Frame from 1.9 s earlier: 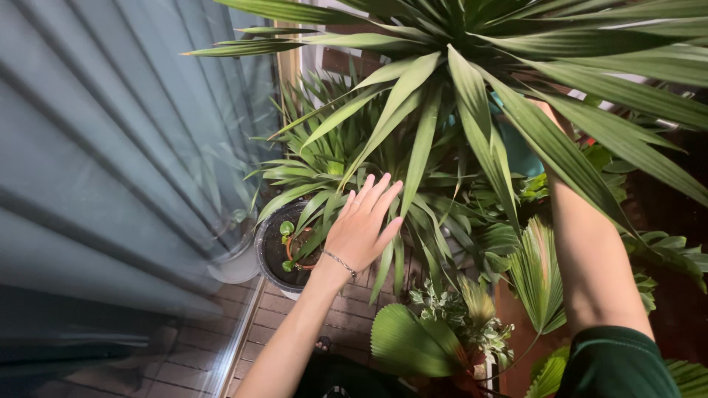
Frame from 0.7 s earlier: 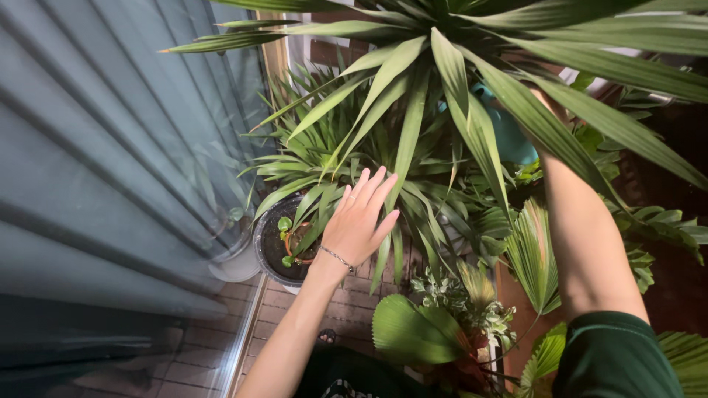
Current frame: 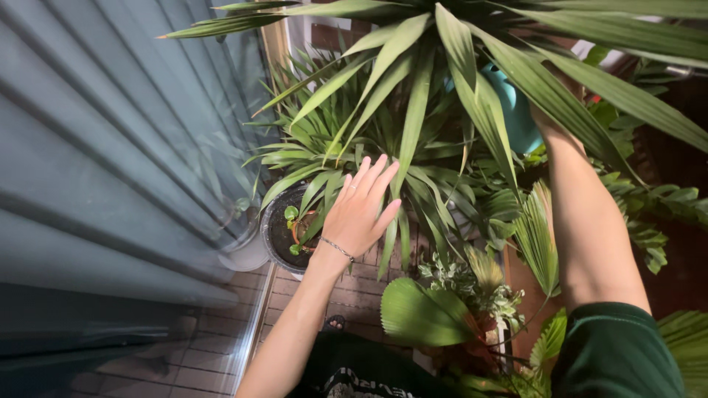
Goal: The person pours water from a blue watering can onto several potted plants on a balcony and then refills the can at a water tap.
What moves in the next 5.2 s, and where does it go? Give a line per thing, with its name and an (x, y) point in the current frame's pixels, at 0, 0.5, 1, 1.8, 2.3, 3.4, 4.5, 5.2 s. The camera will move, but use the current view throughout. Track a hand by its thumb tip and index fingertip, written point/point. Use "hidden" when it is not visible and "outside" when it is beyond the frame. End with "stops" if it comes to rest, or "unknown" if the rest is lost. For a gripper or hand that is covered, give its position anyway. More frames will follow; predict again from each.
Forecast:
turquoise watering can: (511, 111) (536, 127) (591, 170) (686, 318) (684, 349) (694, 375) outside outside
left hand: (397, 204)/(393, 163) (416, 219)/(416, 178) (450, 243)/(461, 201) (468, 275)/(485, 232) (473, 280)/(494, 243) (478, 270)/(499, 234) (515, 335)/(546, 302) outside/(573, 368)
right hand: (533, 73)/(539, 73) (577, 102)/(577, 107) (641, 161)/(654, 184) outside outside outside outside outside

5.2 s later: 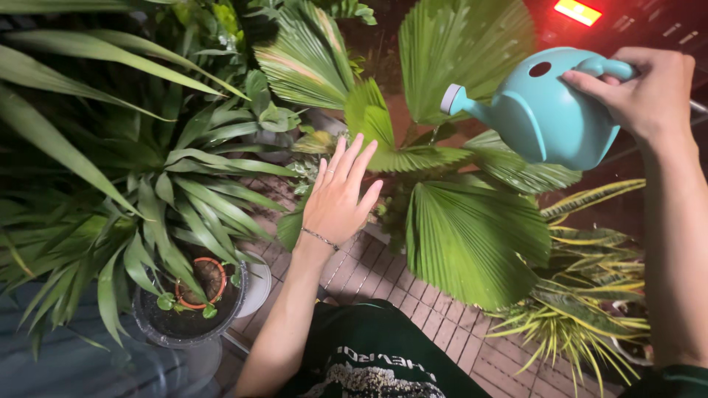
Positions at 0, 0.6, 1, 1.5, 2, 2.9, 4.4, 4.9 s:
turquoise watering can: (555, 107) (607, 149) (598, 153) (607, 174) (610, 186) (613, 181) outside outside
left hand: (379, 186)/(371, 145) (418, 203)/(416, 158) (429, 208)/(427, 166) (449, 226)/(449, 185) (465, 238)/(466, 197) (481, 239)/(485, 198) (574, 287)/(596, 249) (580, 294)/(605, 257)
right hand: (572, 76)/(605, 88) (620, 128)/(647, 130) (610, 130)/(636, 136) (624, 156)/(650, 164) (623, 169)/(647, 175) (626, 166)/(646, 169) outside outside

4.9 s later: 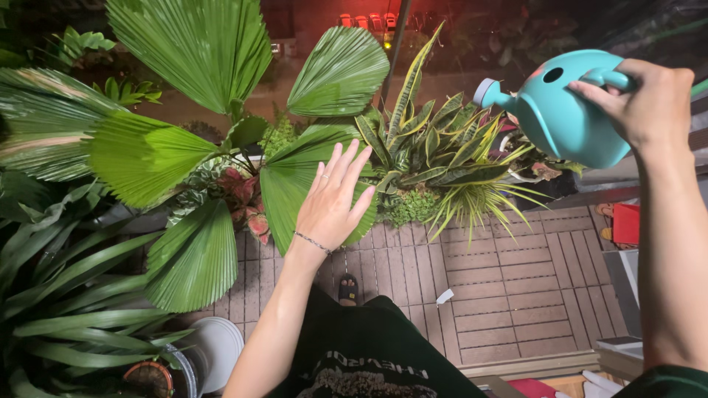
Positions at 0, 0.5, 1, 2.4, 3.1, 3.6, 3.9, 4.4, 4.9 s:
turquoise watering can: (573, 108) (581, 106) (567, 89) (506, 59) (537, 60) (588, 70) (592, 72) (605, 72) (598, 67)
left hand: (373, 192)/(367, 148) (380, 189)/(375, 145) (371, 177)/(367, 132) (340, 156)/(337, 112) (387, 156)/(383, 110) (464, 157)/(457, 113) (484, 161)/(477, 119) (493, 162)/(486, 121) (488, 160)/(478, 121)
right hand: (575, 87)/(608, 88) (580, 87)/(610, 78) (564, 79)/(594, 66) (485, 51)/(519, 39) (518, 54)/(556, 48) (572, 64)/(602, 54) (578, 67)/(605, 54) (587, 71)/(616, 61) (589, 67)/(615, 57)

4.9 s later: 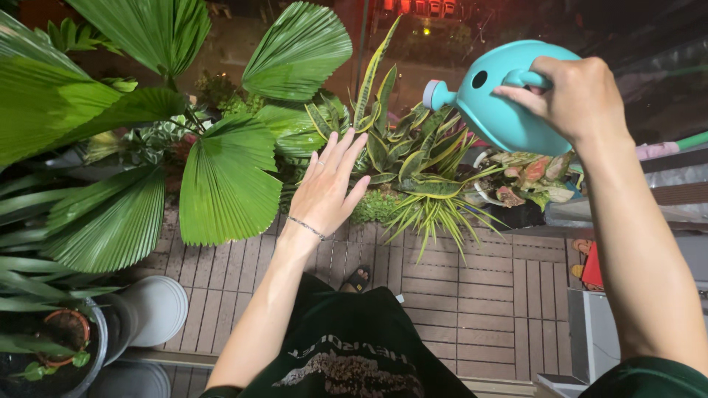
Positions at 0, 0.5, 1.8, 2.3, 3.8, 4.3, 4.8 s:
turquoise watering can: (519, 97) (515, 105) (520, 77) (522, 45) hidden hidden (540, 72)
left hand: (368, 180)/(361, 135) (359, 175)/(349, 129) (363, 175)/(354, 129) (362, 174)/(352, 129) (362, 174)/(351, 129) (379, 179)/(372, 133) (385, 179)/(379, 130)
right hand: (507, 96)/(540, 89) (497, 105)/(542, 98) (489, 94)/(518, 68) (489, 54)/(514, 16) unknown

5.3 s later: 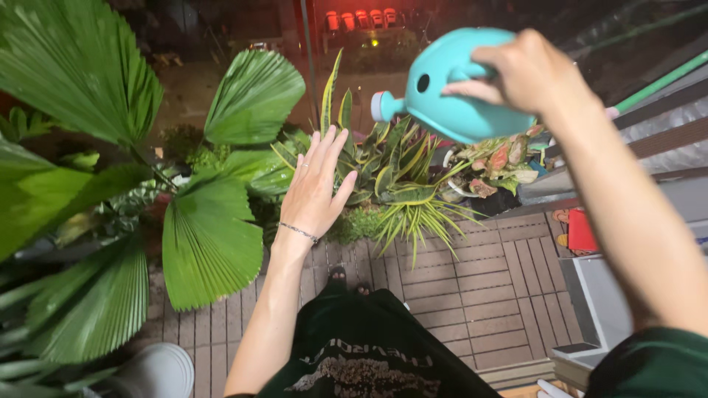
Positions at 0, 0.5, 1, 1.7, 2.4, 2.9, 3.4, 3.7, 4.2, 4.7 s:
turquoise watering can: (465, 85) (456, 178) (581, 181) (645, 146) (616, 107) (609, 98) (603, 90) (604, 98) (607, 129) (599, 172)
left hand: (355, 178)/(342, 132) (375, 177)/(370, 132) (438, 178)/(442, 134) (562, 170)/(555, 130) (564, 180)/(552, 142) (555, 180)/(541, 142) (554, 176)/(540, 139) (553, 175)/(539, 138) (557, 173)/(545, 135) (569, 171)/(564, 129)
right hand: (456, 92)/(483, 71) (494, 177)/(504, 186) (641, 199)/(636, 214) (666, 129)/(680, 136) (583, 115)/(598, 103) (577, 117)/(587, 104) (581, 117)/(583, 105) (580, 118)/(591, 104) (608, 117)/(623, 113) (640, 173)/(638, 184)

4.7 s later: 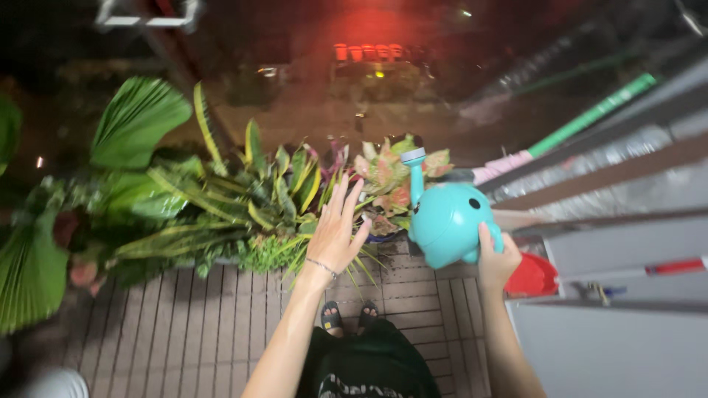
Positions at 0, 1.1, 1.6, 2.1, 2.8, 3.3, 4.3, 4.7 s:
turquoise watering can: (450, 223) (651, 320) (620, 302) (574, 287) (559, 284) (570, 287) stops
left hand: (371, 223)/(359, 180) (624, 281)/(645, 250) (636, 274)/(658, 254) (615, 275)/(640, 269) (595, 290)/(621, 296) (602, 294)/(619, 297) (605, 297)/(617, 290) (605, 297)/(614, 289)
right hand: (484, 227)/(486, 238) (671, 353)/(649, 354) (635, 319)/(623, 318) (584, 291)/(572, 299) (578, 288)/(567, 289) (586, 291)/(576, 292) stops

